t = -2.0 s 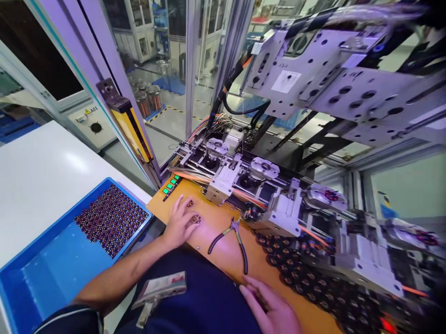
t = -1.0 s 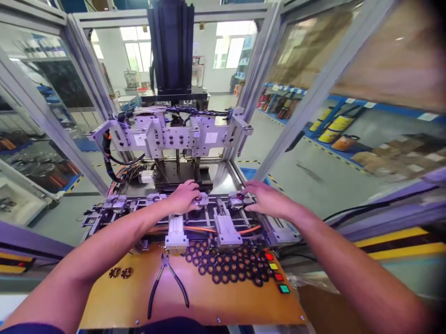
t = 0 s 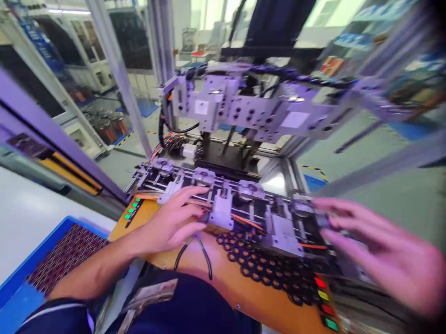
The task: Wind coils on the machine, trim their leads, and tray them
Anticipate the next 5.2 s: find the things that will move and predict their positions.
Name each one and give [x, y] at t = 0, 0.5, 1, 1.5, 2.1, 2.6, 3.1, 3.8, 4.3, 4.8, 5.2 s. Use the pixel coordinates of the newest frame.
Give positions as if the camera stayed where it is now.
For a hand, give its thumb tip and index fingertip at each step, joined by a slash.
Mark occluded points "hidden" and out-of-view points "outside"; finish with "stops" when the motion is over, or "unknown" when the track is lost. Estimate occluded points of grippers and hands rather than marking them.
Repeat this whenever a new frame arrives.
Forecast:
wound stator coil with red wire: [195, 211] [144, 237] hidden hidden [147, 233] stops
wound stator coil with red wire: [323, 221] [155, 239] stops
black stator core: hidden hidden hidden [216, 259] [161, 272] [166, 193] [163, 164] [163, 164] hidden hidden hidden
left hand: [201, 224]/[203, 220] [146, 244]/[148, 239] [167, 240]/[166, 225] [166, 272]/[166, 247] [166, 278]/[167, 260] [141, 235]/[136, 222] [146, 235]/[140, 223] [146, 235]/[141, 223] [149, 201]/[145, 185] [164, 185]/[163, 175] [172, 175]/[169, 162]
right hand: [313, 228]/[309, 227] [163, 248]/[159, 247] [235, 283]/[231, 274] [220, 265]/[214, 263] [166, 279]/[157, 279] [167, 195]/[167, 199] [162, 167]/[165, 167] [166, 167]/[166, 169] unknown

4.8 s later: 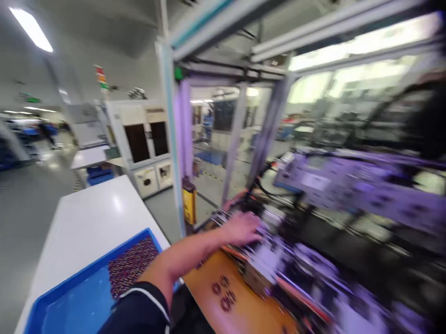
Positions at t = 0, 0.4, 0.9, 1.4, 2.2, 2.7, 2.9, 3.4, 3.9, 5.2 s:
black stator core: hidden hidden outside outside [316, 246] [319, 249] stops
left hand: [262, 240]/[261, 228] [273, 233]/[268, 217] [267, 329]/[273, 306] outside [221, 274]/[219, 257] [223, 275]/[221, 258] [223, 274]/[221, 259] [252, 266]/[259, 245] [316, 271]/[327, 259] outside

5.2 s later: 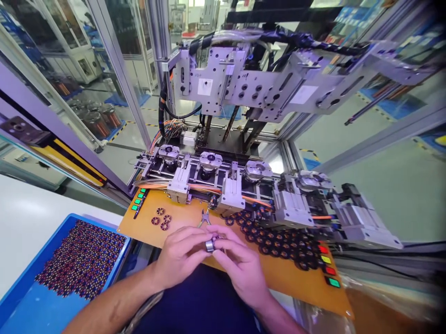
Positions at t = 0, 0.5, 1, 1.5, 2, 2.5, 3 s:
black stator core: [210, 245] [265, 159] [262, 161] stops
left hand: [210, 252]/[215, 238] [166, 229]/[164, 214] [171, 226]/[172, 217] [170, 227]/[172, 218] [256, 179]/[263, 168] [257, 178]/[262, 170] [264, 200]/[275, 175]
right hand: [213, 250]/[208, 252] [270, 163]/[264, 166] [266, 162]/[259, 165] [281, 175]/[260, 168] [332, 208]/[328, 185] [272, 287]/[261, 272] [230, 224]/[230, 223]

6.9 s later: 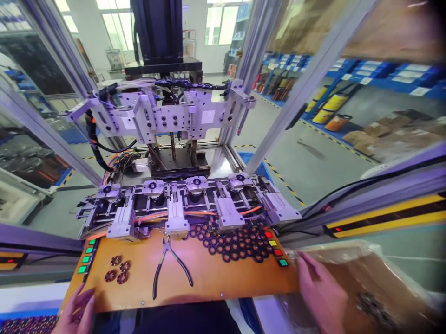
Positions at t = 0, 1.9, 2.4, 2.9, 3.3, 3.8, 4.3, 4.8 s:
wound stator coil with red wire: [111, 276] outside outside outside outside outside outside outside
left hand: [93, 297]/[87, 285] outside outside outside outside outside outside outside

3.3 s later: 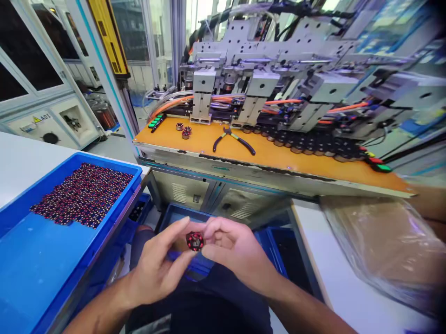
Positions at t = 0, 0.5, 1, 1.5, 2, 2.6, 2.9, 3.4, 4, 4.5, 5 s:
wound stator coil with red wire: [195, 241] [197, 241] [204, 247] [207, 256] [206, 257] [208, 265] [211, 268] [212, 277] [210, 283] [205, 278] [205, 278]
left hand: [188, 255]/[187, 220] [202, 255]/[186, 212] [204, 262]/[205, 238] [208, 269]/[210, 246] [208, 273]/[210, 246] [209, 285]/[213, 253] [212, 288]/[216, 260] [216, 303]/[221, 266] [218, 319]/[218, 277] [211, 311]/[215, 271] [209, 320]/[212, 272]
right hand: [202, 248]/[210, 241] [213, 250]/[215, 251] [224, 252]/[222, 264] [221, 242]/[232, 259] [229, 252]/[238, 267] [213, 238]/[225, 252] [219, 263]/[224, 266] [222, 269]/[229, 286] [219, 278]/[230, 297] [243, 286]/[238, 283] [219, 273]/[217, 276]

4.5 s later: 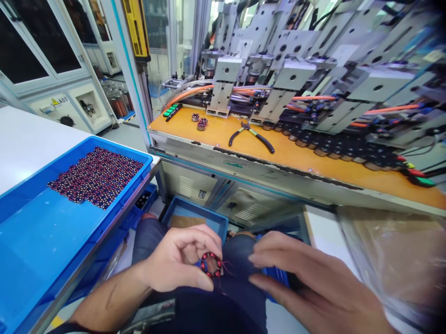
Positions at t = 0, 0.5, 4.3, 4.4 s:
wound stator coil with red wire: [211, 264] [210, 265] [204, 255] [198, 255]
left hand: [216, 295]/[223, 259] [213, 304]/[218, 260] [174, 265]/[183, 241] [185, 242]/[205, 240]
right hand: [250, 277]/[246, 273] [226, 261]/[224, 264] [213, 257]/[214, 259] [213, 255]/[212, 260]

